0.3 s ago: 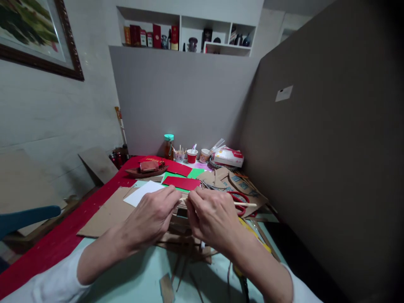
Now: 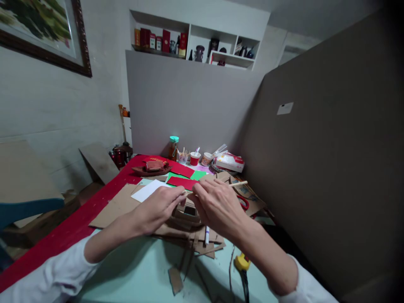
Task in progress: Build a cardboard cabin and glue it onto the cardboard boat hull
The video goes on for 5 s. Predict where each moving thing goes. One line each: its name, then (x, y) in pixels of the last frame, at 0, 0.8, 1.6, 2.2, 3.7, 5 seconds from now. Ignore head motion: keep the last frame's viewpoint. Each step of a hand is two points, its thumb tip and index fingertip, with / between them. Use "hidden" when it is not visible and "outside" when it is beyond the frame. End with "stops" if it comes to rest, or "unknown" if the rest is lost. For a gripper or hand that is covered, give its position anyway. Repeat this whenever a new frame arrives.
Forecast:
long wooden chopsticks: (213, 189) (215, 226) (189, 248) (199, 253) (186, 209) (212, 186)
left hand: (185, 195)/(179, 208) (193, 238)/(184, 240) (183, 203)/(187, 226) (178, 203)/(186, 221) (179, 203)/(181, 204) (191, 205)/(200, 204)
right hand: (194, 194)/(197, 199) (206, 231)/(195, 239) (188, 249)/(184, 262) (189, 258)/(183, 269) (183, 207)/(192, 205) (206, 189)/(204, 196)

